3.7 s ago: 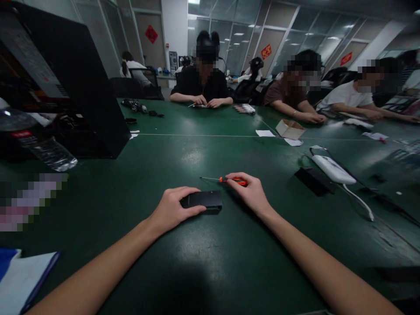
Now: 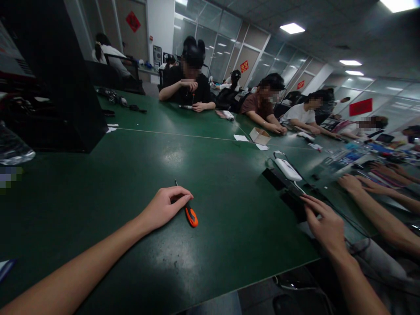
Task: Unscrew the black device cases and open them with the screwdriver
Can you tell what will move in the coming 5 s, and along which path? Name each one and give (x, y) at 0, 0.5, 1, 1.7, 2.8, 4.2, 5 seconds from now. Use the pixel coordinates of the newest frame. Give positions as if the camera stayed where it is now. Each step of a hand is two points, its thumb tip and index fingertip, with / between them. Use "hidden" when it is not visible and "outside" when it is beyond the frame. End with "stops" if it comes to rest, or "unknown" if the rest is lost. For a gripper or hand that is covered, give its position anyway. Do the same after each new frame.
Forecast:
orange and black screwdriver: (189, 212) (189, 212) (189, 212) (189, 212) (189, 212) (173, 215) (190, 200)
black device case with green circuit board: (274, 179) (274, 179) (274, 179) (274, 179) (274, 179) (181, 195) (182, 194)
flat black case cover: (276, 176) (276, 176) (276, 176) (276, 176) (276, 176) (180, 191) (181, 192)
left hand: (190, 197)/(193, 201) (191, 197)/(194, 202) (191, 198)/(194, 203) (192, 199)/(194, 203) (188, 195)/(192, 199) (185, 193)/(186, 184) (185, 192)/(186, 186)
right hand: (305, 206)/(299, 198) (304, 209)/(300, 202) (305, 211)/(300, 202) (304, 212)/(299, 202) (293, 185)/(290, 191) (177, 250)/(174, 243) (195, 213)/(188, 203)

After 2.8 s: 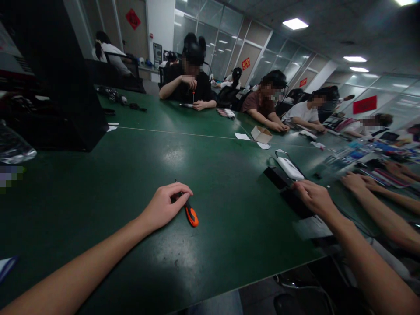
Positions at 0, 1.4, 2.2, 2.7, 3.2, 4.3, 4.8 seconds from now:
orange and black screwdriver: (190, 212) (174, 214) (192, 199) (218, 181) (215, 184) (190, 161) (194, 163)
black device case with green circuit board: (276, 179) (181, 194) (183, 194) stops
flat black case cover: (278, 175) (181, 190) stops
left hand: (189, 195)/(193, 198) (186, 192)/(187, 183) (186, 191)/(187, 185) (182, 187)/(188, 185) stops
right hand: (295, 184)/(292, 190) (178, 249)/(175, 242) (195, 212)/(189, 203) (229, 186)/(230, 176) (226, 192)/(226, 183) (191, 166)/(184, 167) (188, 172)/(179, 168)

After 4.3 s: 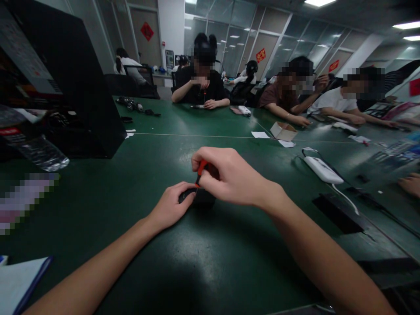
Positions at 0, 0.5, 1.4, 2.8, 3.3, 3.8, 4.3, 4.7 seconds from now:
orange and black screwdriver: (200, 172) (205, 174) (221, 166) (218, 168) (250, 179) (247, 178) stops
left hand: (196, 193)/(201, 190) (197, 192)/(201, 191) (195, 193)/(201, 189) (201, 199)/(203, 186) (210, 199)/(205, 190) (210, 199)/(205, 190) (211, 200)/(205, 190) (210, 203)/(206, 190)
right hand: (203, 173)/(196, 175) (200, 179)/(191, 175) (214, 162)/(211, 160) (219, 176)/(206, 169) (255, 165)/(253, 168) (251, 165)/(250, 165) stops

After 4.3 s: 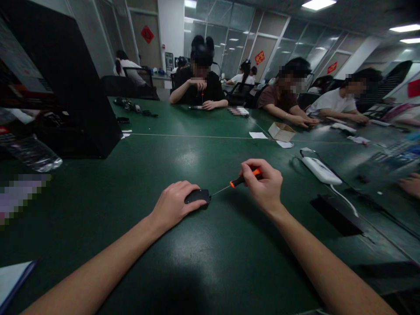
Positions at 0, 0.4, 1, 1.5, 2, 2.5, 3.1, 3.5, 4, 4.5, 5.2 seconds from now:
orange and black screwdriver: (238, 181) (238, 179) (238, 188) (235, 188) (239, 194) (226, 194) (225, 189) (210, 193) (204, 194) (218, 188) (190, 222)
black device case with green circuit board: (198, 199) (197, 199) (196, 200) (196, 201) (197, 200) (195, 199) (192, 203) (192, 202) (193, 207) (196, 208) (186, 209)
flat black case cover: (198, 196) (198, 196) (196, 197) (196, 198) (197, 198) (195, 197) (192, 198) (192, 198) (193, 203) (192, 198) (171, 178)
left hand: (204, 202)/(200, 191) (204, 205)/(200, 192) (204, 205)/(198, 194) (205, 210)/(199, 193) (206, 209)/(199, 193) (203, 207)/(199, 192) (196, 207)/(195, 192) (195, 207)/(196, 194) (196, 211)/(198, 196) (197, 206)/(197, 194) (164, 169)/(181, 169)
right hand: (243, 166)/(242, 167) (244, 163)/(243, 167) (238, 179)/(252, 185) (231, 187)/(248, 185) (232, 202)/(241, 204) (217, 202)/(228, 200) (221, 196)/(228, 191) (212, 196)/(211, 190) (208, 197)/(203, 190) (219, 191)/(214, 187) (191, 222)/(187, 194)

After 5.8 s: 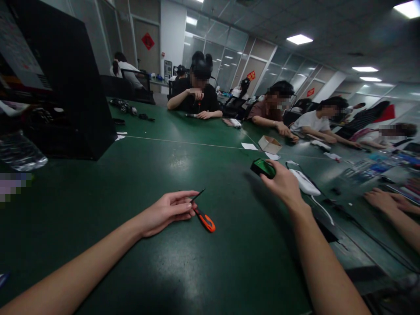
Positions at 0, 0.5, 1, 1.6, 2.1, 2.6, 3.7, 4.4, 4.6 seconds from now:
orange and black screwdriver: (204, 219) (204, 219) (204, 219) (204, 219) (204, 219) (204, 219) (204, 219) (181, 240) (173, 248)
black device case with green circuit board: (325, 227) (325, 227) (325, 227) (325, 227) (325, 227) (325, 227) (284, 220) (188, 201) (191, 199)
black device case with green circuit board: (264, 169) (272, 178) (284, 192) stops
flat black case cover: (327, 223) (327, 223) (327, 223) (327, 223) (327, 223) (327, 223) (285, 215) (189, 195) (191, 194)
flat black case cover: (196, 197) (198, 203) (220, 179) (286, 185) (284, 185) (286, 185) stops
left hand: (194, 206)/(199, 194) (196, 209)/(200, 195) (193, 202)/(196, 190) (195, 207)/(200, 207) (196, 207)/(200, 207) (195, 208)/(200, 208) (191, 207)/(197, 206) (185, 193)/(189, 187) (191, 202)/(194, 190)
right hand: (261, 174)/(265, 161) (257, 170)/(260, 159) (225, 187)/(216, 179) (283, 182)/(284, 180) (285, 183)/(282, 177) (286, 184)/(279, 178) (284, 215)/(296, 209) (172, 244)/(168, 236) (172, 266)/(171, 258)

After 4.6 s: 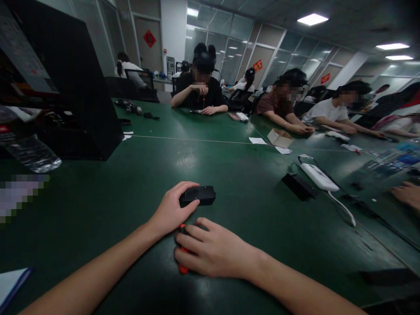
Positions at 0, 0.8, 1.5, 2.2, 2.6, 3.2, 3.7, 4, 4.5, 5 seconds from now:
orange and black screwdriver: (182, 245) (239, 183) (239, 183) (241, 177) (241, 177) (240, 177) (243, 176) (242, 175) (238, 179) (237, 182)
black device case with green circuit board: (198, 197) (203, 208) (198, 207) (200, 210) (200, 211) (199, 212) (198, 212) (202, 212) stops
flat black case cover: (198, 192) (203, 204) (198, 203) (200, 206) (200, 207) (199, 207) (198, 207) (202, 208) stops
left hand: (198, 200)/(201, 187) (204, 210)/(207, 198) stops
right hand: (182, 263)/(181, 255) (242, 191)/(259, 171) (235, 192)/(254, 169) (232, 182)/(254, 159) (233, 180)/(253, 159) (233, 183)/(256, 159) (233, 180)/(254, 159) (234, 179)/(254, 158) (231, 186)/(251, 159) (226, 191)/(246, 164)

